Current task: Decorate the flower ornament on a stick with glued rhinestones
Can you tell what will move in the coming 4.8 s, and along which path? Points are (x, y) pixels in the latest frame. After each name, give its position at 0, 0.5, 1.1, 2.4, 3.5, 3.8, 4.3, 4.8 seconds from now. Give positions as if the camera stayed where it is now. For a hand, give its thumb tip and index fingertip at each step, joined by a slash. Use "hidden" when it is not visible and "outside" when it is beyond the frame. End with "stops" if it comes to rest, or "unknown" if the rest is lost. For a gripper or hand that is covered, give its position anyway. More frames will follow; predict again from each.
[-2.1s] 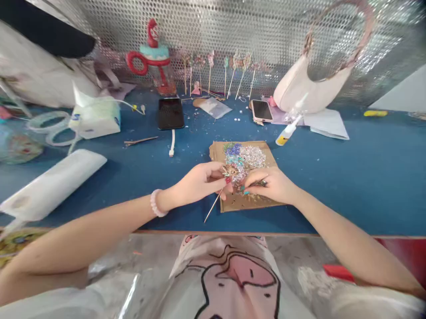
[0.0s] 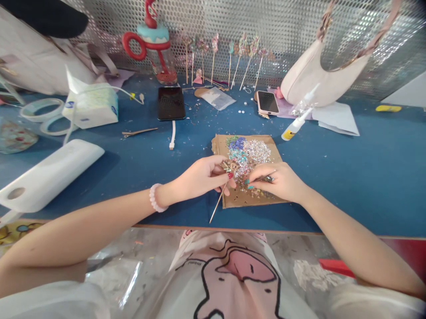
metal tweezers: (263, 176) (263, 177) (275, 174) (269, 181) (270, 184) (269, 184) (267, 191) (269, 193)
left hand: (234, 177)/(235, 174) (233, 176)/(233, 173) (235, 180)/(236, 177) (234, 183)/(240, 179) stops
right hand: (248, 184)/(249, 186) (248, 184)/(249, 187) (254, 175)/(252, 177) (249, 179)/(249, 180) (248, 183)/(249, 181) (248, 182)/(247, 182) (250, 187)/(244, 187) (247, 187)/(246, 186)

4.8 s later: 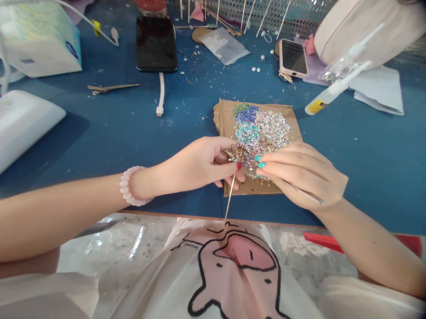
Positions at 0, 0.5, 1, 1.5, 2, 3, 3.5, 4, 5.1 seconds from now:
metal tweezers: (292, 185) (279, 197) (270, 204) (275, 204) (275, 204) (278, 201) (285, 197) (300, 184) (286, 158)
right hand: (259, 174)/(259, 173) (259, 176)/(256, 179) (255, 184)/(254, 184) (258, 183)/(256, 183) (259, 184)/(257, 182) (258, 181)/(257, 183) (260, 179)/(259, 181) (265, 171)/(269, 170) (261, 162)/(264, 164)

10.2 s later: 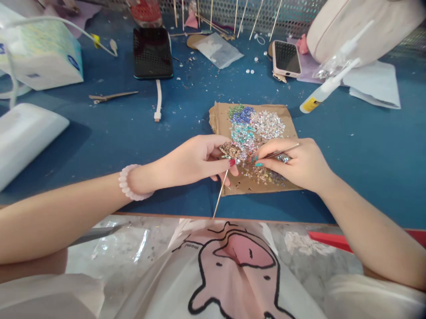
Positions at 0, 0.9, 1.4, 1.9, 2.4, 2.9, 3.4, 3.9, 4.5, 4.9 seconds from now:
gold flower ornament on a stick: (230, 153) (230, 154) (230, 154) (232, 156) (230, 152) (229, 151) (229, 152) (232, 160) stops
metal tweezers: (276, 153) (277, 153) (280, 155) (291, 163) (293, 159) (276, 159) (277, 159) (291, 154) (284, 171) (285, 172)
left hand: (236, 164)/(239, 163) (235, 163)/(241, 160) (236, 163)/(243, 162) (239, 168)/(248, 163) (236, 162)/(244, 159) (235, 162)/(242, 159) (232, 162)/(239, 159) (232, 169)/(243, 160) (232, 172)/(243, 160) (232, 173)/(243, 161)
right hand: (256, 159)/(256, 161) (257, 160)/(256, 162) (257, 161)/(258, 165) (258, 170)/(264, 169) (262, 166)/(266, 166) (253, 165)/(256, 166) (253, 165)/(256, 169) (260, 162)/(263, 163) (255, 174)/(258, 177) (254, 173)/(258, 178)

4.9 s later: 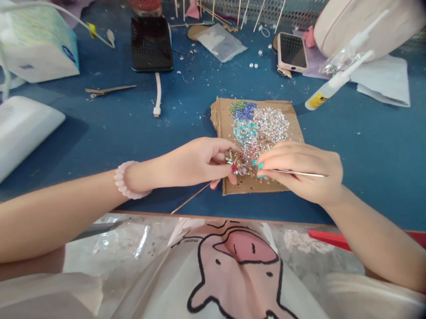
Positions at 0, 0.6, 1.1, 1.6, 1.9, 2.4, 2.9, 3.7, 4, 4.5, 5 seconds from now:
gold flower ornament on a stick: (235, 162) (235, 163) (235, 163) (236, 162) (235, 163) (235, 162) (236, 162) (236, 161) (236, 161) (235, 159) (237, 117)
metal tweezers: (290, 172) (290, 167) (287, 168) (288, 170) (288, 170) (284, 170) (284, 174) (289, 177) (288, 180) (292, 183) (351, 159)
left hand: (234, 172)/(245, 160) (233, 173)/(246, 161) (233, 172)/(246, 160) (235, 172)/(247, 162) (235, 172)/(246, 161) (234, 171)/(247, 162) (234, 171)/(247, 161) (235, 172)/(247, 164) (236, 172)/(246, 165) (237, 168)/(247, 162) (253, 135)/(256, 123)
right hand: (258, 172)/(261, 177) (258, 169)/(259, 174) (257, 169)/(258, 175) (257, 170)/(259, 175) (257, 170)/(259, 175) (256, 170)/(257, 175) (256, 171)/(258, 175) (258, 175)/(261, 178) (259, 176)/(260, 180) (259, 177)/(259, 180) (300, 159)/(317, 135)

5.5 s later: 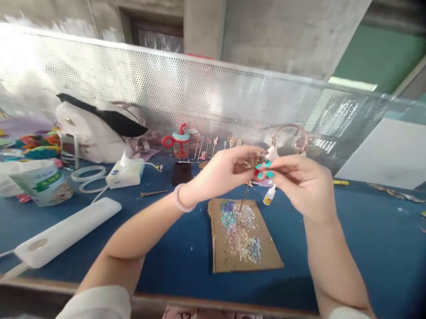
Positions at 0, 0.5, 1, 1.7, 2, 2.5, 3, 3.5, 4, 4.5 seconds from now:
gold flower ornament on a stick: (252, 165) (251, 182) (249, 191) (240, 194) stops
metal tweezers: (283, 173) (278, 182) (276, 190) (258, 190) (257, 192) hidden hidden hidden hidden hidden
left hand: (255, 176)/(264, 156) (255, 190)/(263, 173) (252, 199)/(260, 191) (249, 199)/(254, 192) stops
right hand: (270, 176)/(269, 168) (277, 181)/(264, 173) (269, 188)/(264, 189) (253, 192)/(254, 195) (253, 194)/(256, 198) (253, 193)/(256, 199) (251, 192)/(254, 198) stops

